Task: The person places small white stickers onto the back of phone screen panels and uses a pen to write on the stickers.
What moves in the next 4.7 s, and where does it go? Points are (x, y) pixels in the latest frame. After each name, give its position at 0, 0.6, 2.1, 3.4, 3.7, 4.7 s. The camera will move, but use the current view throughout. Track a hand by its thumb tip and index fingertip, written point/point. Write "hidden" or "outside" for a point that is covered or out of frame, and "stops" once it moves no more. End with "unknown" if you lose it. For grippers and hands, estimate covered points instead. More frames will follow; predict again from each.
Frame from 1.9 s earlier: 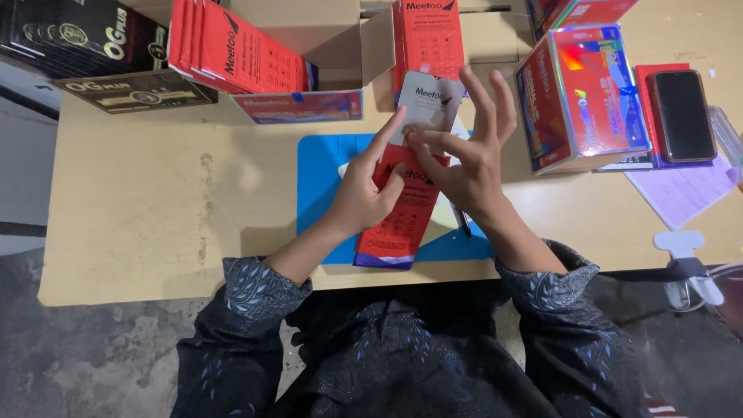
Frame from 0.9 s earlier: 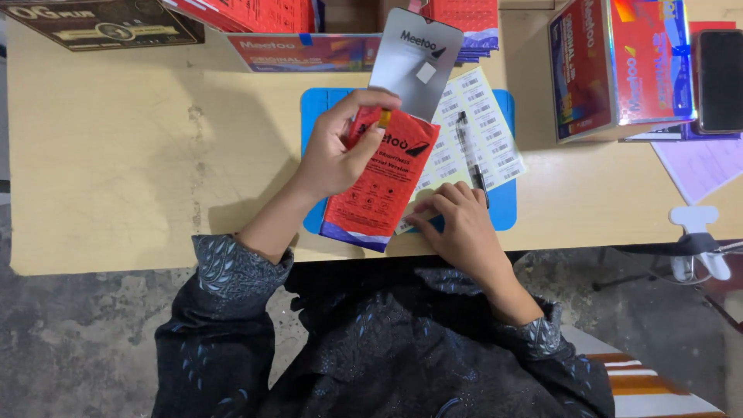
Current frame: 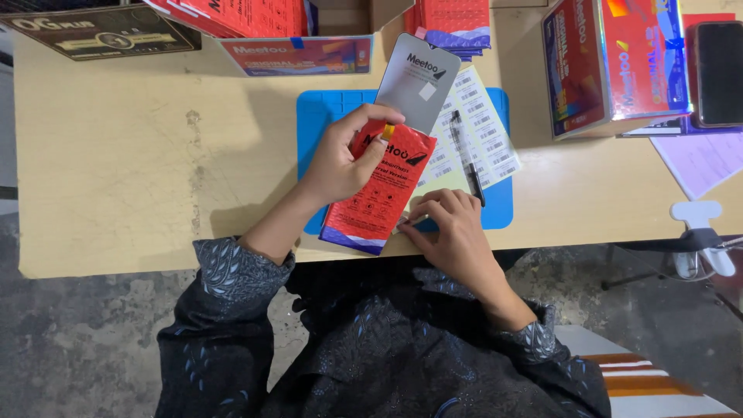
red Meetoo pouch: (376, 188) (390, 224) (435, 267) (412, 245) stops
phone screen panel: (414, 86) (429, 126) (440, 183) (389, 156) stops
small white barcode sticker: (405, 223) (460, 169) (440, 200) (397, 173) stops
black and clear pen: (467, 158) (467, 158) (467, 158) (480, 202) stops
left hand: (381, 135)/(404, 114) (393, 184)/(417, 168) (417, 233)/(442, 234) (394, 211)/(402, 198) (393, 211)/(400, 199) (396, 216)/(407, 209)
right hand: (402, 229)/(413, 221) (466, 183)/(476, 169) (461, 198)/(458, 141) (431, 175)/(441, 174) (417, 169)/(432, 182) (429, 165)/(434, 189)

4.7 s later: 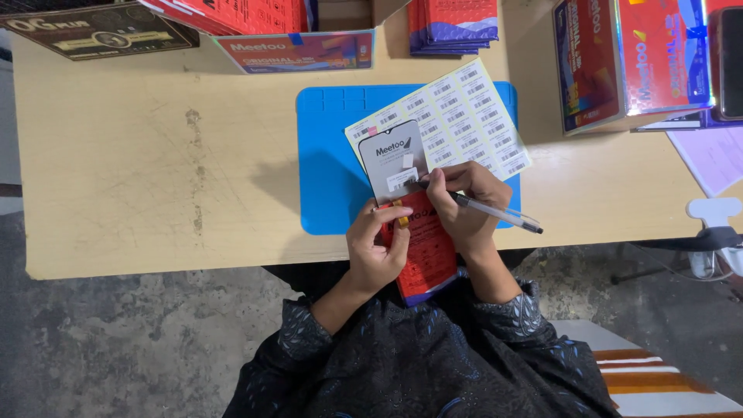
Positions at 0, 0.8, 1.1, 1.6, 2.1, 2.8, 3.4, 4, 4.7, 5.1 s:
red Meetoo pouch: (420, 246) (421, 246) (420, 247) (422, 258) (422, 265) outside outside stops
black and clear pen: (482, 208) (482, 212) (484, 211) (477, 158) (512, 199) stops
red Meetoo pouch: (244, 10) (244, 10) (244, 10) (244, 10) (244, 10) outside outside (404, 124) (429, 170) (439, 202)
phone screen panel: hidden hidden hidden hidden hidden hidden hidden hidden (458, 86) (449, 104)
left hand: (401, 220)/(411, 213) (402, 220)/(412, 213) (399, 221)/(411, 213) (407, 226)/(404, 196) (404, 210)/(365, 143) outside outside (451, 163)/(372, 28) (442, 140)/(417, 67) (439, 162)/(451, 138)
right hand: (434, 167)/(439, 192) (439, 168)/(443, 191) (440, 167)/(445, 194) (471, 157)/(495, 147) (428, 251)/(418, 179) outside (508, 24)/(515, 9) (406, 159)/(413, 71) (473, 93)/(470, 99) (468, 78)/(460, 97)

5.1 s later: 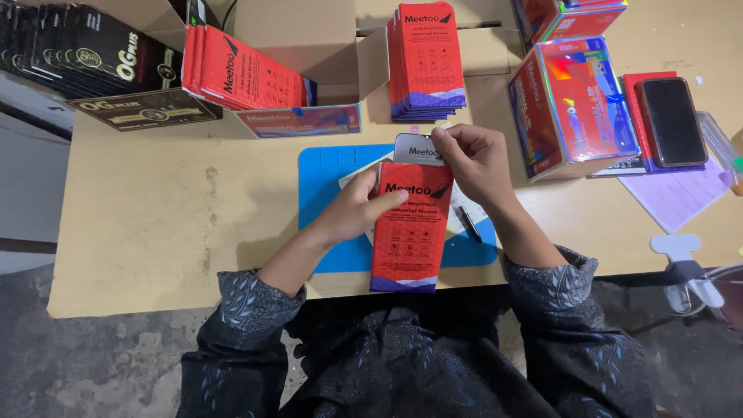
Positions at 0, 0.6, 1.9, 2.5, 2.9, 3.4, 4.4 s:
black and clear pen: (463, 215) (463, 215) (463, 215) (463, 215) (448, 199) (480, 185) (474, 184)
red Meetoo pouch: (411, 226) (399, 245) (393, 275) stops
phone screen panel: (419, 151) (408, 174) (382, 201) (382, 199) (380, 202) stops
left hand: (410, 195)/(420, 176) (407, 199)/(399, 174) (385, 242)/(387, 228) (385, 240)/(388, 226) (387, 242)/(388, 228) stops
right hand: (431, 131)/(428, 146) (415, 157)/(417, 167) (583, 189)/(588, 186) (690, 157)/(702, 150) (460, 211)/(465, 197) (491, 199)/(496, 191) (467, 212)/(469, 201)

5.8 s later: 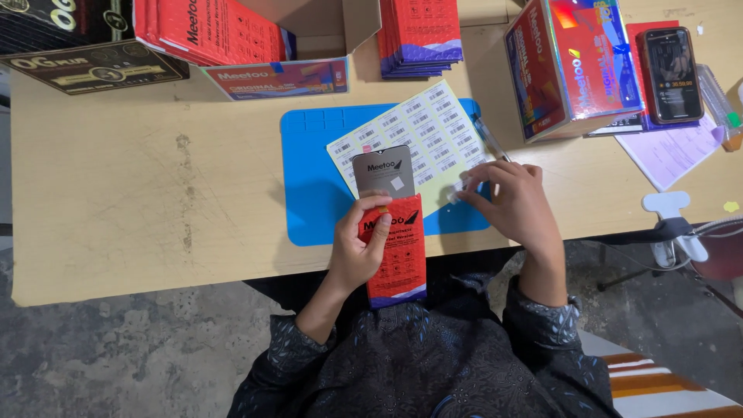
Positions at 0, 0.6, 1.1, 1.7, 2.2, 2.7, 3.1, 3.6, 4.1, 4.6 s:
black and clear pen: (493, 143) (493, 143) (493, 143) (493, 143) (502, 157) (505, 213) (446, 216) (434, 210) (438, 213) (439, 214)
red Meetoo pouch: (394, 250) (397, 256) (394, 250) (407, 265) (405, 257) (402, 251) stops
phone screen panel: (384, 173) (386, 177) (381, 183) (408, 201) (387, 179) (380, 178) stops
small white barcode sticker: (457, 193) (389, 198) (378, 196) (406, 212) (388, 193) (382, 192) stops
left hand: (388, 214)/(391, 199) (391, 220)/(398, 210) (389, 224)/(393, 216) (405, 240)/(414, 237) (396, 223)/(401, 211) (393, 222)/(395, 210) (389, 217)/(390, 205) (388, 221)/(389, 210) (389, 222)/(391, 213) (388, 223)/(391, 218)
right hand: (462, 195)/(468, 188) (392, 194)/(405, 192) (383, 191)/(416, 171) (388, 225)/(405, 158) (500, 180)/(518, 152) (452, 198)/(471, 196) (394, 190)/(410, 203) (400, 185)/(409, 208) stops

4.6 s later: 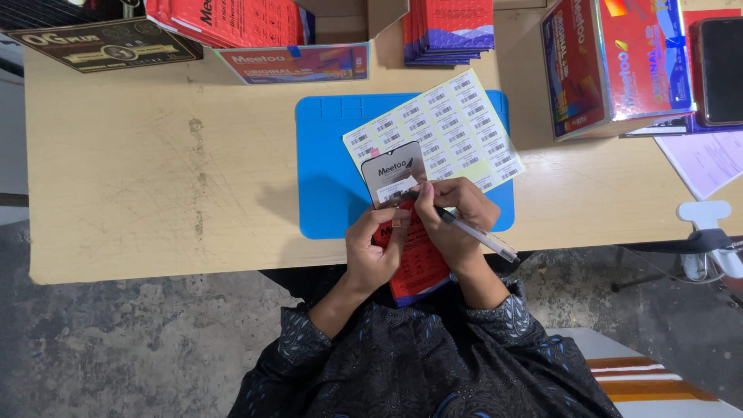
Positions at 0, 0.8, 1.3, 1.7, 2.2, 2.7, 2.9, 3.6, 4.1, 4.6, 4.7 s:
black and clear pen: (467, 228) (483, 224) (494, 164) (545, 229) stops
red Meetoo pouch: (414, 248) (414, 249) (414, 263) (421, 279) (499, 95) outside outside stops
phone screen panel: (395, 174) (395, 175) (405, 184) (418, 202) hidden hidden hidden hidden hidden hidden hidden
red Meetoo pouch: (239, 17) (239, 17) (239, 17) (239, 17) (239, 17) outside outside (405, 134) (384, 130) (434, 171) (423, 176)
left hand: (404, 221)/(407, 215) (404, 220)/(406, 215) (410, 231)/(401, 199) (415, 228)/(390, 170) (312, 63)/(279, 17) (218, 5)/outside outside (410, 83)/(383, 43) (430, 146)/(439, 73) (438, 141)/(432, 109) (437, 132)/(437, 109)
right hand: (424, 181)/(432, 210) (429, 181)/(439, 206) (478, 171)/(506, 148) (438, 205)/(429, 190) (512, 63)/outside outside outside (433, 133)/(446, 61) (439, 130)/(428, 111) (472, 73)/(469, 80) (474, 82)/(476, 88)

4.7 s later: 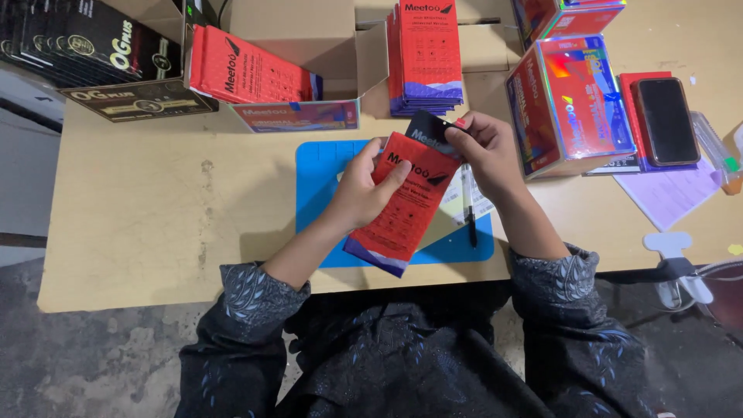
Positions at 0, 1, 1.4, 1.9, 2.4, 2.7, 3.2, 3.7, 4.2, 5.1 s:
black and clear pen: (469, 204) (469, 204) (469, 204) (469, 204) (467, 194) (511, 190) stops
sheet of barcode stickers: (453, 207) (453, 207) (453, 207) (453, 207) (453, 207) (453, 207) (400, 180) stops
red Meetoo pouch: (403, 203) (418, 220) (406, 223) (375, 264) (388, 271) (388, 271) (393, 274) stops
phone screen panel: (434, 132) (436, 133) (426, 133) (386, 185) (387, 192) (397, 191) (404, 197) (399, 199) stops
small white barcode sticker: hidden hidden hidden hidden hidden hidden (442, 224) (443, 224) (443, 226) (399, 217)
left hand: (413, 167)/(414, 148) (429, 189)/(430, 176) (414, 186)/(401, 131) (374, 241)/(379, 209) (388, 244)/(387, 219) (391, 243)/(400, 216) (394, 244)/(401, 221) (391, 245)/(397, 224) (390, 248)/(396, 227) (387, 254)/(398, 234)
right hand: (446, 128)/(448, 132) (452, 119)/(456, 108) (401, 160)/(407, 147) (368, 238)/(366, 240) (475, 220)/(479, 196) (512, 205)/(518, 192) (450, 222)/(456, 218) (444, 223)/(454, 219) (445, 233)/(452, 223) (399, 216)/(419, 214)

